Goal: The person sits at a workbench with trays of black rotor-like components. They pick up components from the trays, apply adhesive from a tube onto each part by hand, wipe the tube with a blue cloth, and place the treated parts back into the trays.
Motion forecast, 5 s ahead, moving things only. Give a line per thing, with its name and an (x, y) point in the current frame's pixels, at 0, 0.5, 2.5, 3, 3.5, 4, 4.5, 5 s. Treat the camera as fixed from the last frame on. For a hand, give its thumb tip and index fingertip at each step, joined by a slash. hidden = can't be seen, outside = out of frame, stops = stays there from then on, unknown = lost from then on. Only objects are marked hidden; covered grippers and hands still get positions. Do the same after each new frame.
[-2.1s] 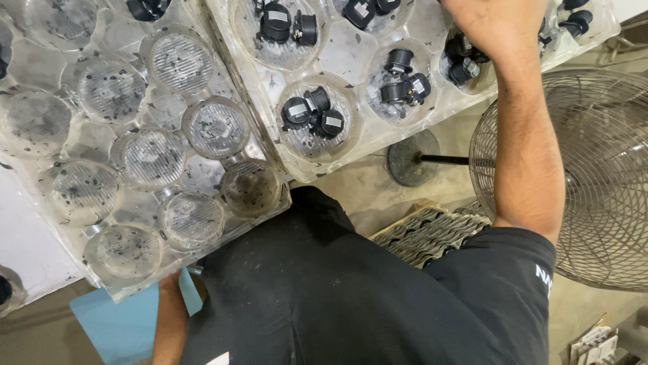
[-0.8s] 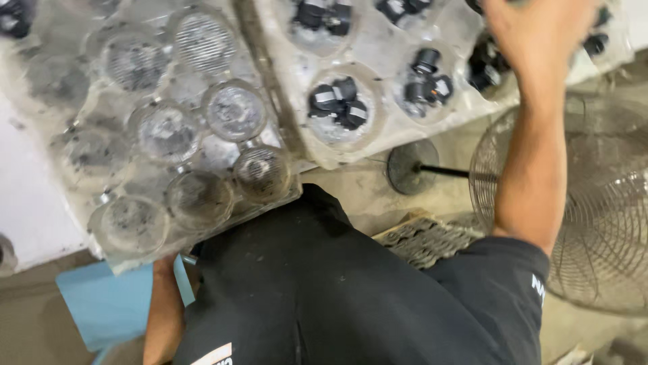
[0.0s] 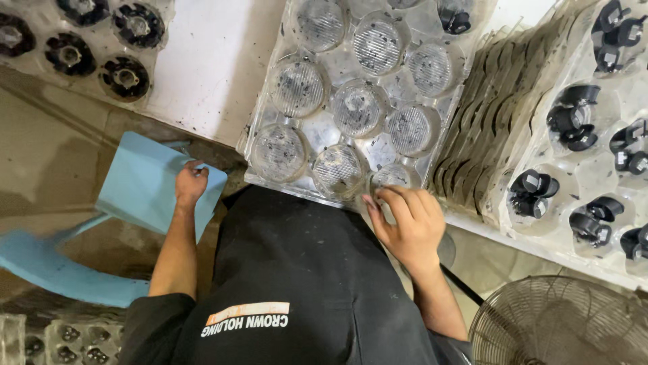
empty clear plastic tray: (364, 76) (363, 78) hidden outside stops
left hand: (209, 162)/(201, 155) (228, 154)/(228, 147) (217, 123)/(215, 111) (217, 120)/(216, 111) (220, 120)/(213, 108) (214, 110)/(210, 102) (199, 132)/(195, 124) outside
right hand: (372, 198)/(384, 193) (354, 165)/(379, 118) unknown

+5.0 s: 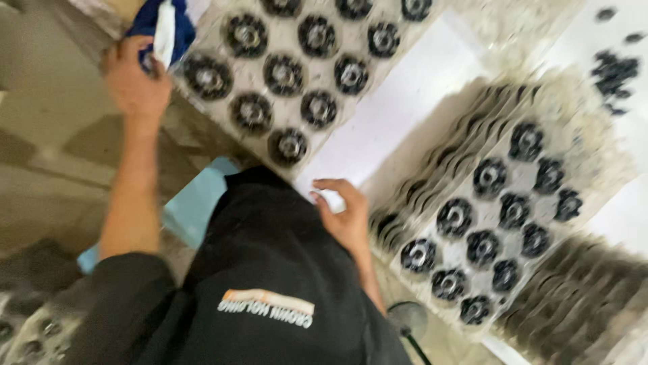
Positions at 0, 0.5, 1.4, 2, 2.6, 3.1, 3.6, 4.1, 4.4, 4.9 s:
white adhesive tube: (164, 32) (168, 30) (258, 179) (251, 178) (227, 160) (210, 139) (210, 153) (211, 159) (224, 170) (222, 172)
blue cloth: (167, 25) (167, 25) (167, 25) (189, 47) (174, 45) (195, 91) (204, 114) (211, 127) (219, 133) (210, 137)
left hand: (157, 66)/(149, 45) (175, 40)/(162, 29) (253, 191)/(251, 170) (168, 69)/(175, 51) (152, 62)/(150, 56) (187, 112)/(178, 88) (190, 135)/(204, 112) (202, 147)/(205, 139) (211, 152)/(213, 148) (206, 150)/(201, 144)
right hand: (317, 196)/(318, 186) (290, 153)/(291, 143) (253, 184)/(265, 171) (245, 182)/(254, 173) (226, 166)/(234, 155) (208, 144)/(215, 132) (206, 161)/(210, 161) (208, 166)/(209, 166) (218, 176)/(221, 172) (243, 186)/(250, 177)

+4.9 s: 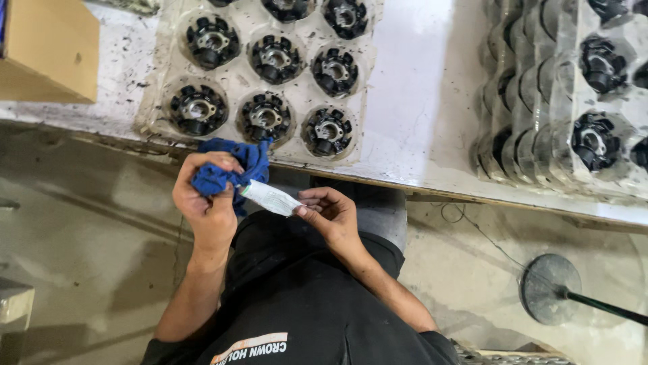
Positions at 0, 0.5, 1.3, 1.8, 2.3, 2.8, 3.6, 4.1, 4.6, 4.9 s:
white adhesive tube: (269, 198) (276, 201) (264, 208) stops
blue cloth: (231, 170) (245, 171) (236, 176) (240, 172) (237, 173) (243, 176) (248, 175) (242, 173) stops
left hand: (235, 174)/(225, 168) (254, 180)/(248, 178) (238, 182)/(224, 178) (245, 183)/(234, 177) (235, 185)/(223, 174) (242, 182)/(232, 175) (248, 181)/(238, 174) (240, 178)/(229, 171) (246, 180)/(236, 171) (240, 177)/(230, 167)
right hand: (301, 211)/(301, 196) (296, 212)/(298, 194) (289, 223)/(293, 207) (282, 230)/(279, 227) (285, 225)/(283, 229) (273, 238)/(273, 228) (269, 232)/(269, 231) (284, 219)/(282, 224) (267, 233)/(267, 233) (269, 230)/(259, 230)

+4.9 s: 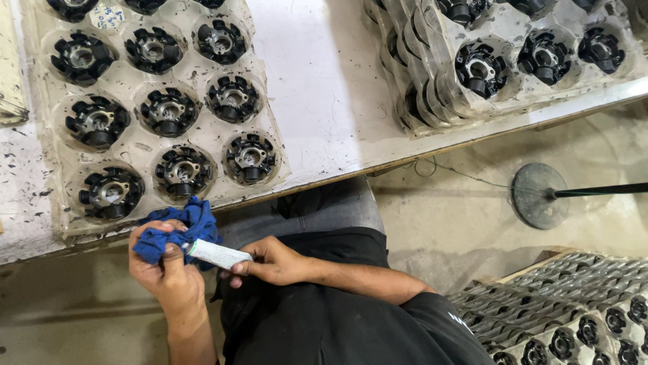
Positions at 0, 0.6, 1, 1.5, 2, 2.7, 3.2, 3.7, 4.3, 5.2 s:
white adhesive tube: (219, 254) (217, 257) (219, 245) (233, 226) (258, 231) (246, 248) (229, 251) (227, 278) (215, 274) (215, 267)
blue cloth: (175, 231) (171, 231) (172, 226) (185, 212) (214, 206) (197, 222) (186, 221) (193, 229) (148, 239) (153, 243)
left hand: (176, 237)/(164, 231) (167, 235)/(158, 232) (171, 229)/(161, 226) (187, 214)/(175, 213) (226, 209)/(217, 205) (205, 224)/(201, 217) (176, 216)/(172, 208) (167, 225)/(174, 206) (145, 251)/(141, 229) (157, 246)/(155, 229)
right hand: (236, 270)/(228, 274) (254, 262)/(246, 251) (262, 199)/(265, 191) (278, 208)/(277, 199) (281, 246)/(278, 237) (266, 263)/(260, 268) (260, 286)/(258, 248) (265, 317)/(249, 327) (266, 290)/(253, 302) (248, 286)/(253, 289)

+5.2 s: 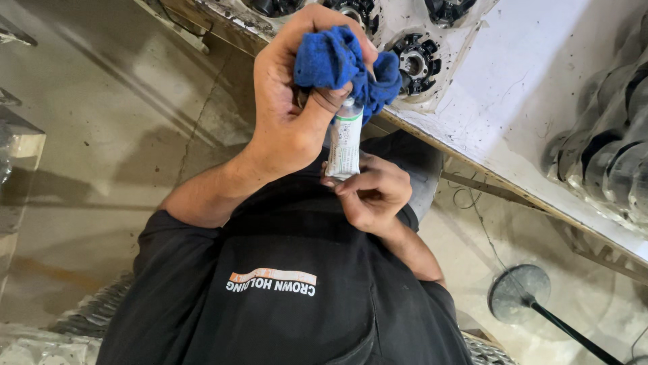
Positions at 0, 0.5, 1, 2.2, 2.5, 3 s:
white adhesive tube: (345, 140) (347, 141) (342, 155) (339, 166) (345, 151) (352, 138)
blue cloth: (344, 69) (340, 74) (343, 86) (327, 85) (330, 86) (323, 91)
left hand: (353, 76)/(354, 56) (351, 79)/(349, 59) (346, 81)/(348, 69) (321, 89)/(324, 71) (332, 106)/(327, 82) (336, 115)/(324, 93)
right hand: (334, 177)/(339, 184) (348, 177)/(362, 178) (333, 203)/(326, 198) (334, 217)/(367, 159) (342, 185)/(353, 143) (362, 155)/(364, 126)

